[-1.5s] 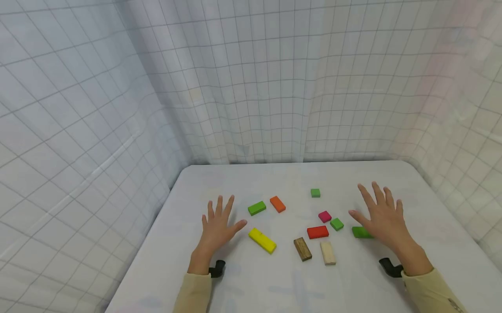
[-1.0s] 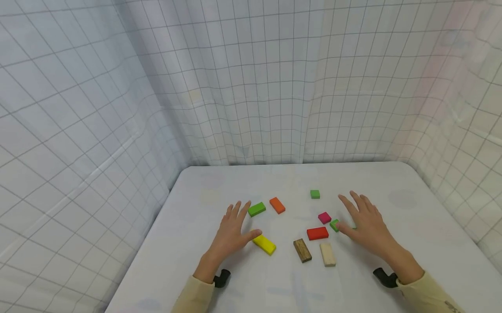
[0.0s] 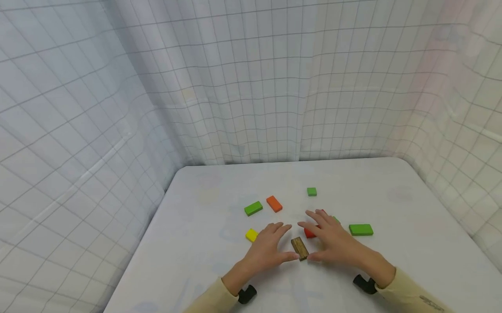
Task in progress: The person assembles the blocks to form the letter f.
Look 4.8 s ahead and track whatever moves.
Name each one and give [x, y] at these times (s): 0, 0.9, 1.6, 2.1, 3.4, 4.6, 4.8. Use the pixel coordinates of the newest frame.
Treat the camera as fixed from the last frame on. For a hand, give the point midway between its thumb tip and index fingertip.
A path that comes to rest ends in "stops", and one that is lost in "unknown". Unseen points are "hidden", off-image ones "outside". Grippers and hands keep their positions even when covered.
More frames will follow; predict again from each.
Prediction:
long yellow block: [253, 236] [253, 236] [253, 236] [253, 236] [253, 236] [262, 246] [262, 247]
left hand: [287, 240] [289, 250] [285, 256] [284, 257] [273, 242] [253, 238] [253, 241]
right hand: [295, 240] [292, 249] [289, 255] stops

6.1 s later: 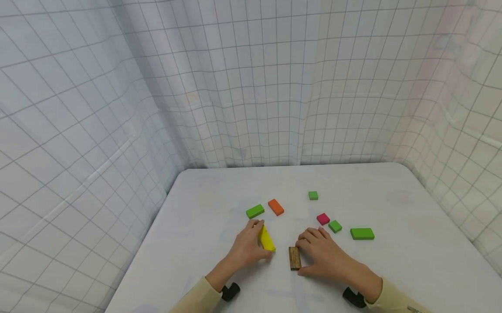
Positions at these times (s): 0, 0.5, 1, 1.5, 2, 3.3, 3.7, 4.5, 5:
long yellow block: [267, 238] [278, 233] [286, 234] [288, 233] stops
left hand: [260, 236] [273, 231] [281, 232] stops
right hand: [289, 260] [289, 260] [290, 260] [290, 260] [290, 260] [290, 261] [293, 254] [313, 247] [317, 255]

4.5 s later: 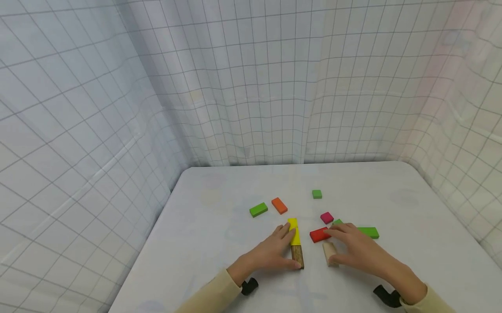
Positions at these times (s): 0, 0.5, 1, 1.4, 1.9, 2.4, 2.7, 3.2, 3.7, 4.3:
pale beige wooden block: [329, 253] [329, 253] [330, 253] [330, 253] [328, 249] [324, 236] [319, 228] [311, 213] [304, 207] [296, 208]
right hand: [317, 247] [320, 254] [320, 255] [319, 256] [318, 250] [314, 238] [310, 230] [302, 216] [295, 209] [286, 208]

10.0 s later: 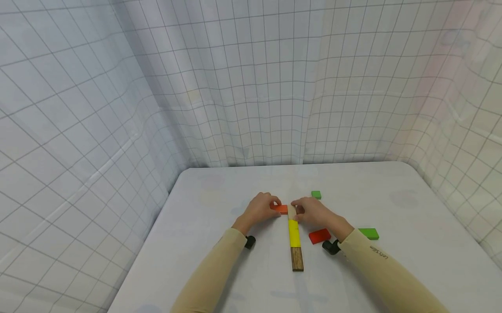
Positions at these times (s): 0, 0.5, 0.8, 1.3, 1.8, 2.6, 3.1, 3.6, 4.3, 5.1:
green rectangular block: [258, 210] [258, 210] [258, 210] [258, 210] [258, 210] [256, 209] [255, 209] [254, 207] [258, 199] [275, 190]
left hand: [273, 211] [273, 210] [269, 207] [254, 209] [251, 211] [249, 210] [247, 208] [245, 205] [249, 196] [266, 188]

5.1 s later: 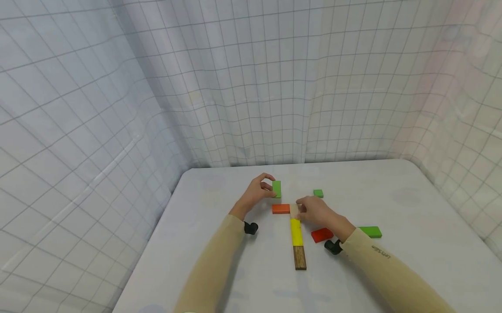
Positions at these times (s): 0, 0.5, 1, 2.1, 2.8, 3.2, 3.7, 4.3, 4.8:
green rectangular block: [277, 190] [285, 191] [291, 193] [292, 197] stops
left hand: [268, 187] [276, 189] [283, 190] [283, 196] [283, 194] [283, 197] [286, 218] [291, 233] unknown
right hand: [288, 210] [288, 210] [288, 211] [289, 212] [289, 209] [297, 208] [304, 218] [311, 237] [311, 237]

